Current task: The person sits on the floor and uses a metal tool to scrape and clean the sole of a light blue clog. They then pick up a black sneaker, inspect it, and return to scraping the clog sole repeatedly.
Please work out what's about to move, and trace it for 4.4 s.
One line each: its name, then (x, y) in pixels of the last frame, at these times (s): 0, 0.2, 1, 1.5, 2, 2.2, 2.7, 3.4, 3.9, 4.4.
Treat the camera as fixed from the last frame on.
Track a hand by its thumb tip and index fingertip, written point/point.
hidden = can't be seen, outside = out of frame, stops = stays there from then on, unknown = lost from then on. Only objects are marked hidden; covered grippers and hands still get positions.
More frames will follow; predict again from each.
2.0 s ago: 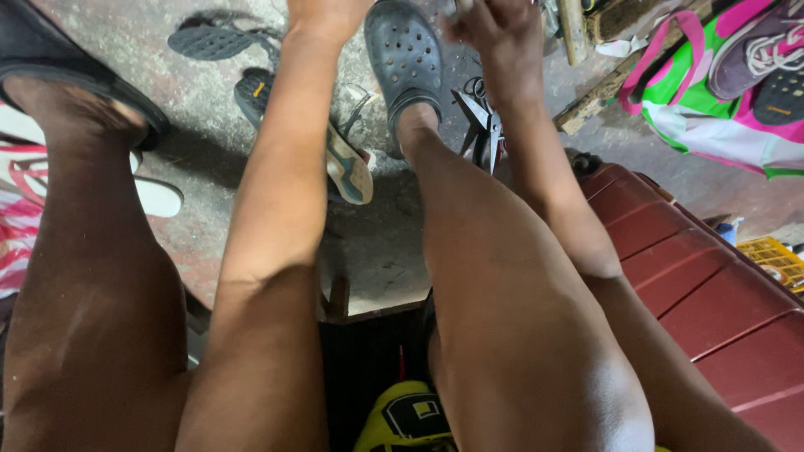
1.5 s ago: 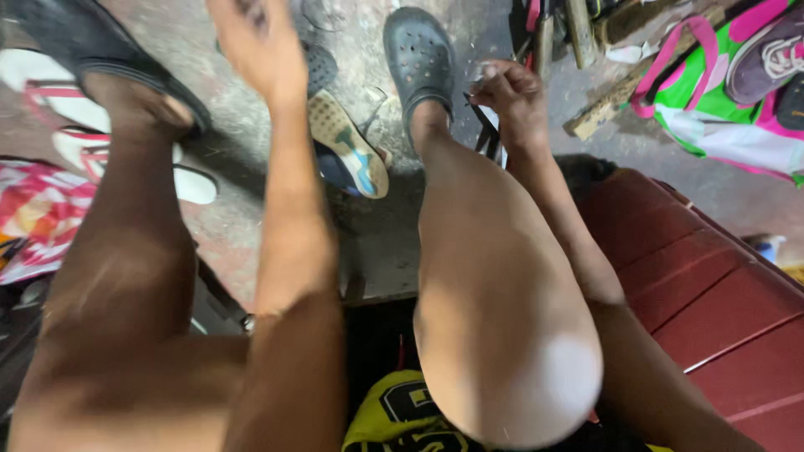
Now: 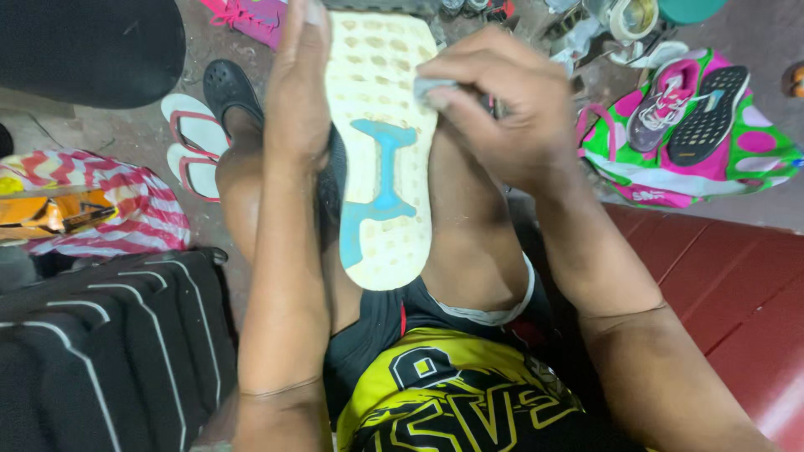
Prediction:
sneaker with cream and blue sole and peeling outsole: (381, 144) (385, 157) (378, 162) (379, 170) (384, 167) (375, 171) stops
small gray wiping cloth: (433, 89) (400, 76) (379, 151) (418, 108) (420, 134) (396, 172) (391, 122) (339, 138) (340, 83) (384, 129)
left hand: (311, 22)/outside (332, 49)/(339, 8) (313, 50)/(351, 8) (317, 50)/(360, 14) (332, 51)/(360, 25) (305, 54)/(350, 14) (290, 60)/(347, 22) (299, 62)/(346, 44) (313, 54)/(347, 42) (311, 56)/(361, 45)
right hand: (443, 96)/(438, 82) (395, 89)/(392, 79) (386, 154)/(384, 144) (410, 128)/(417, 122) (412, 141)/(417, 139) (406, 144)/(411, 138) (404, 129)/(398, 125) (351, 138)/(340, 128) (362, 123)/(360, 115) (399, 131)/(390, 121)

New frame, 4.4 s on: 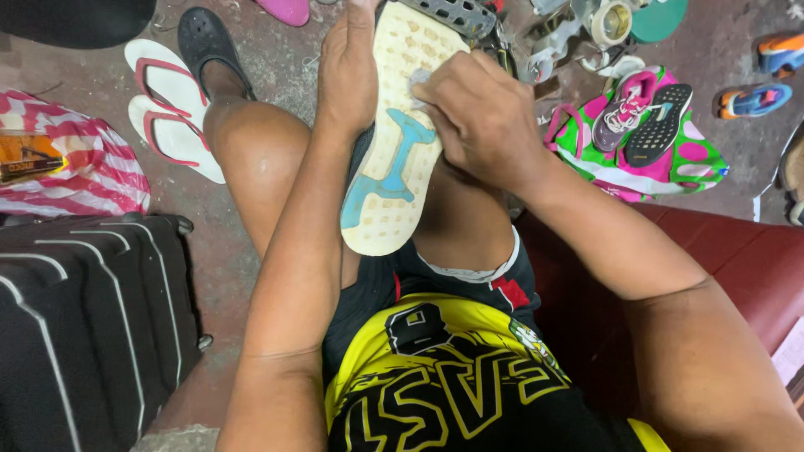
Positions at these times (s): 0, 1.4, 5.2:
small gray wiping cloth: (421, 82) (392, 76) hidden
left hand: outside (365, 9)/(382, 19) unknown
right hand: (434, 86)/(430, 73) (416, 92)/(416, 85) (377, 86)/(385, 79)

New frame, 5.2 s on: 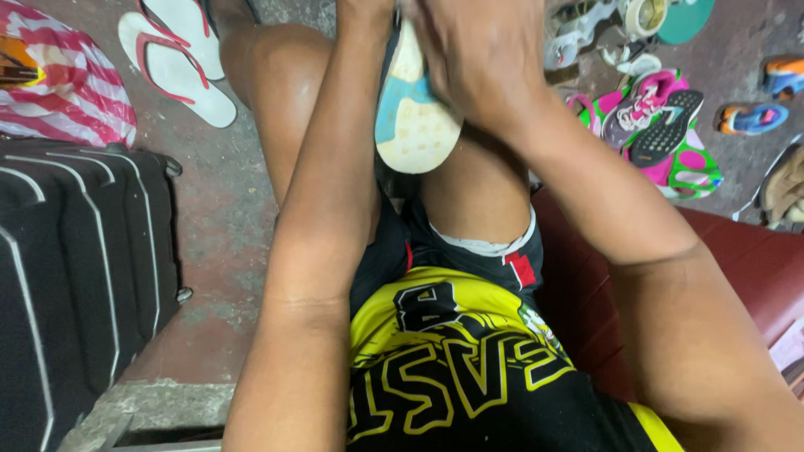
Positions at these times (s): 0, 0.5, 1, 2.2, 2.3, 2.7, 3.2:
sneaker with cream and blue sole and peeling outsole: hidden hidden (392, 75) (406, 40) (401, 45) (410, 49) (410, 54)
dark metal scissors: hidden hidden (494, 133) (482, 127) (498, 108) outside outside
right hand: (431, 23)/(440, 18) outside (558, 47)/(562, 56) (471, 123)/(499, 115) (492, 118)/(500, 99) (595, 1)/(590, 7) outside

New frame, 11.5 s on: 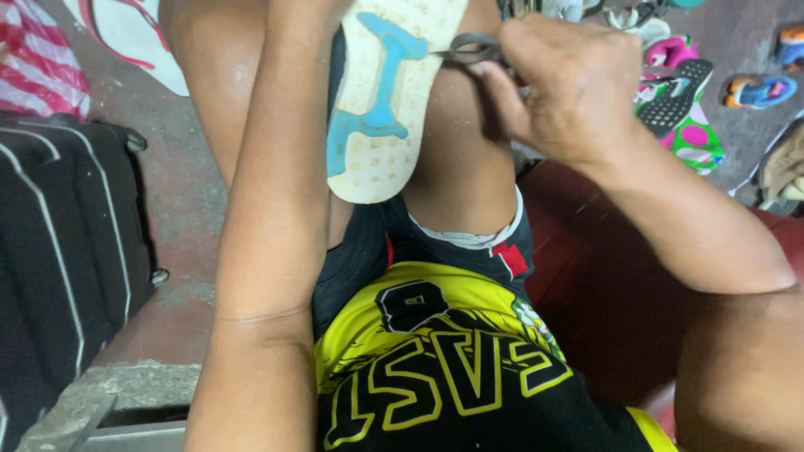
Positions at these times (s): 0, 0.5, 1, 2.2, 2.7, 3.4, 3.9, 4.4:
sneaker with cream and blue sole and peeling outsole: hidden hidden outside hidden (377, 22) outside (439, 5) (453, 18)
dark metal scissors: (484, 53) outside outside hidden hidden outside outside outside
right hand: (506, 58)/(528, 57) (475, 21)/outside (525, 3)/outside unknown

